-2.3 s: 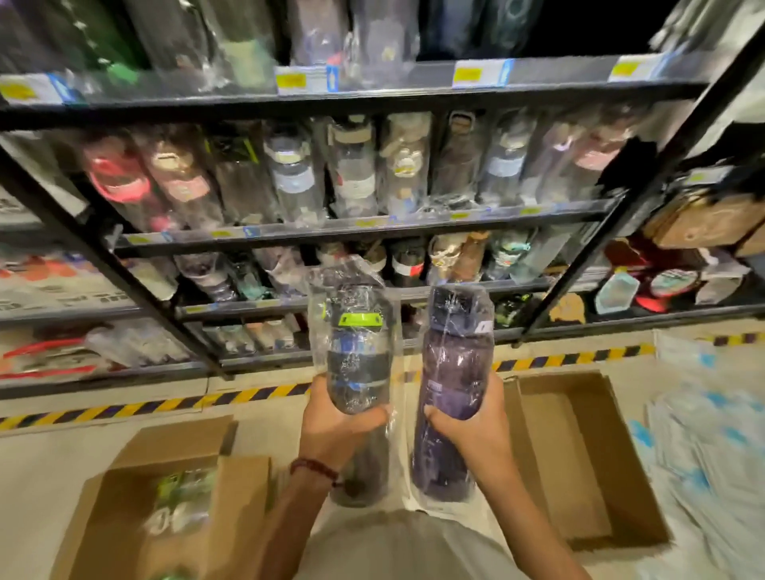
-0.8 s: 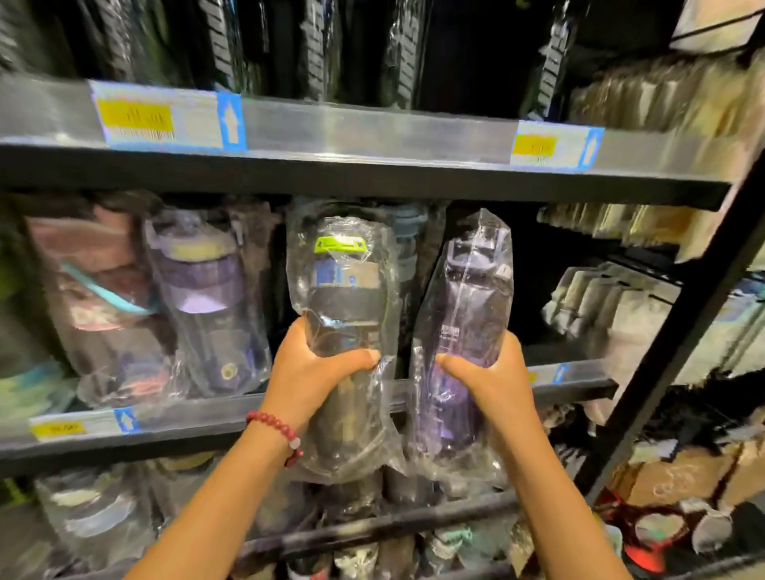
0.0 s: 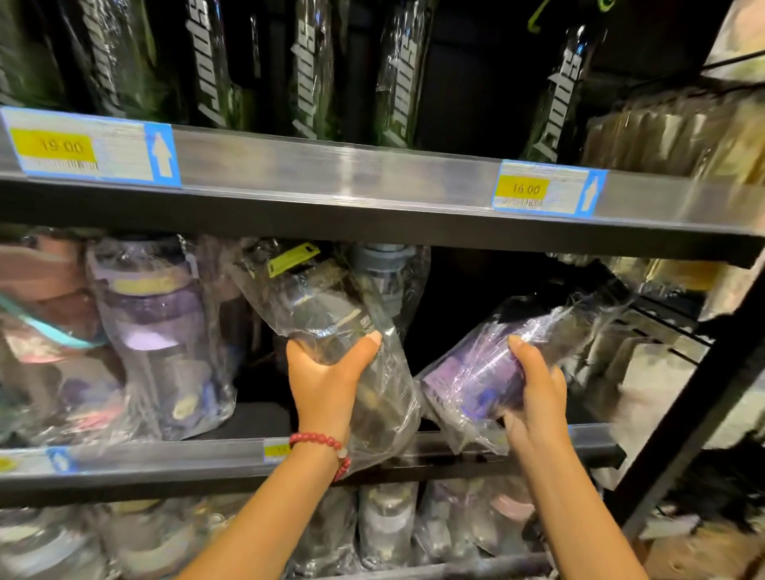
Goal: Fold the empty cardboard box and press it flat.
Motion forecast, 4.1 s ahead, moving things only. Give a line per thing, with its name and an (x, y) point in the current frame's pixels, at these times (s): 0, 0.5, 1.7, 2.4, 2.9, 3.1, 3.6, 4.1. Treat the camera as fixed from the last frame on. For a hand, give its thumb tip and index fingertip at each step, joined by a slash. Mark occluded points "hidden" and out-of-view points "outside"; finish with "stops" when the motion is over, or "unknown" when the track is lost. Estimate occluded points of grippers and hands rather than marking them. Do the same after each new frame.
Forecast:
grey bottle with lime latch: (335, 347) (341, 344) (284, 340) (282, 336) stops
dark purple bottle: (514, 359) (539, 341) (430, 341) (381, 334) (377, 333) stops
left hand: (378, 337)/(333, 317) (386, 346)/(329, 325) (322, 377)/(276, 346) (321, 392)/(264, 380) (319, 396)/(269, 350) (321, 397)/(267, 350) (309, 389)/(267, 358) (297, 407)/(242, 357)
right hand: (506, 342)/(520, 351) (485, 352)/(539, 336) (395, 373)/(446, 335) (351, 394)/(392, 350) (343, 403)/(388, 373) (333, 405)/(392, 359) (342, 407)/(393, 352) (362, 402)/(394, 354)

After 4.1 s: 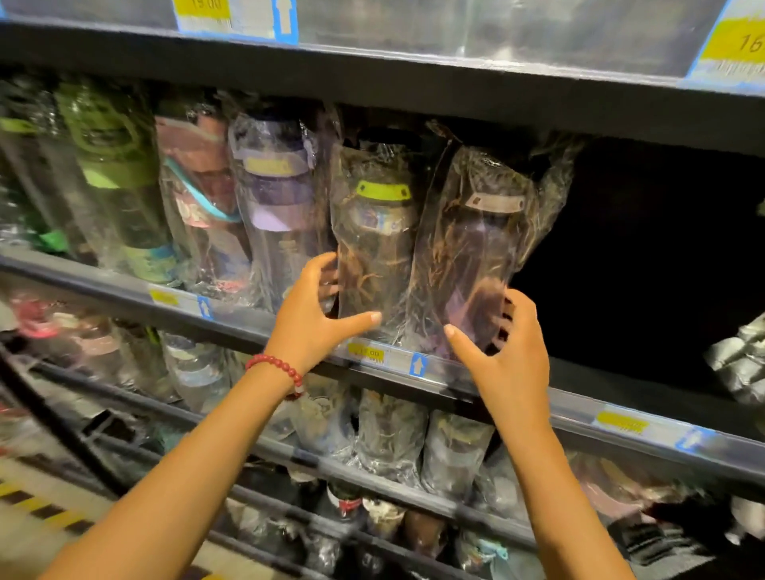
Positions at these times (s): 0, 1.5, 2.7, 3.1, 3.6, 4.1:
right hand: (446, 326)/(493, 287) outside outside outside outside outside

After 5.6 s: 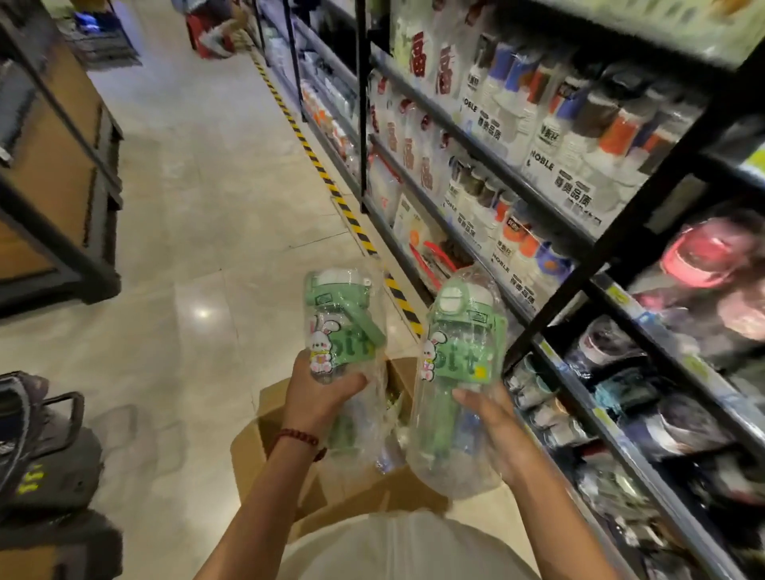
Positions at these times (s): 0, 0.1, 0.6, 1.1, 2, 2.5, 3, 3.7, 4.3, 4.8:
green rabbit bottle: (347, 365) (359, 371) (449, 529) outside hidden hidden hidden hidden hidden hidden
green rabbit bottle: (458, 383) (463, 405) outside outside hidden hidden hidden hidden hidden hidden
left hand: (374, 383)/(347, 350) (381, 401)/(363, 365) outside/(455, 515) outside unknown
right hand: (445, 398)/(457, 354) (449, 420)/(470, 372) outside outside unknown

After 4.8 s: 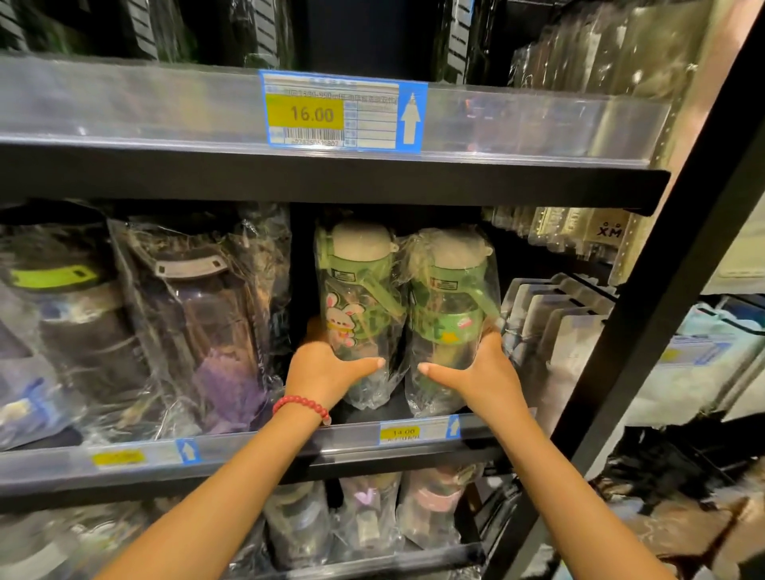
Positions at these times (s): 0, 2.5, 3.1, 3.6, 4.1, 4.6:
green rabbit bottle: (361, 311) (356, 283) stops
green rabbit bottle: (445, 317) (438, 284) (433, 283) stops
left hand: (383, 358)/(348, 362) (364, 330)/(333, 307) (370, 323)/(331, 299) (369, 324)/(327, 299) (371, 322)/(333, 303) (363, 345)/(320, 314)
right hand: (419, 363)/(467, 325) (415, 322)/(450, 301) (428, 330)/(439, 302) (449, 306)/(437, 308) (445, 300)/(444, 297) (446, 340)/(460, 307)

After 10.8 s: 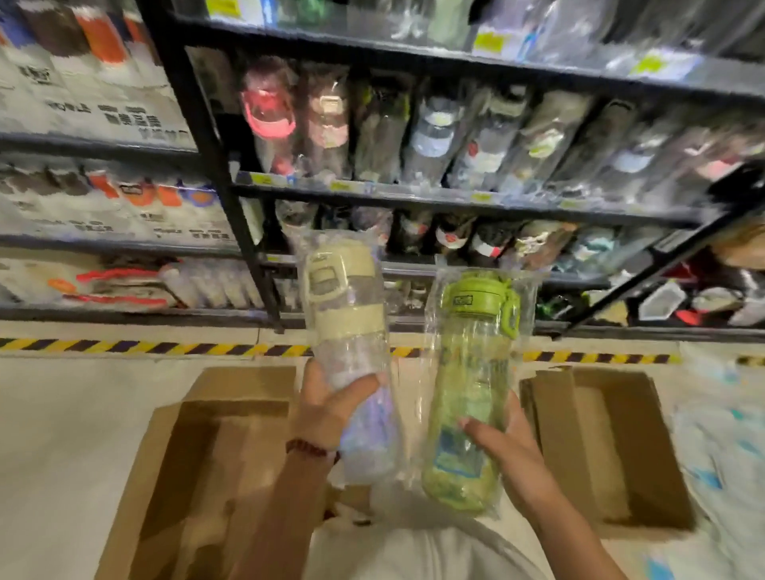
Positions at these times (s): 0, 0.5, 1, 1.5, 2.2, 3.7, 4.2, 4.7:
clear bottle with cream lid: (353, 356) (550, 317) (724, 268) outside outside outside outside outside
lime green bottle: (471, 389) (679, 375) outside outside outside outside outside outside
left hand: (387, 382)/(355, 351) (580, 346)/(558, 316) outside/(719, 263) outside outside outside outside outside
right hand: (449, 421)/(481, 378) (651, 389)/(675, 365) outside outside outside outside outside outside

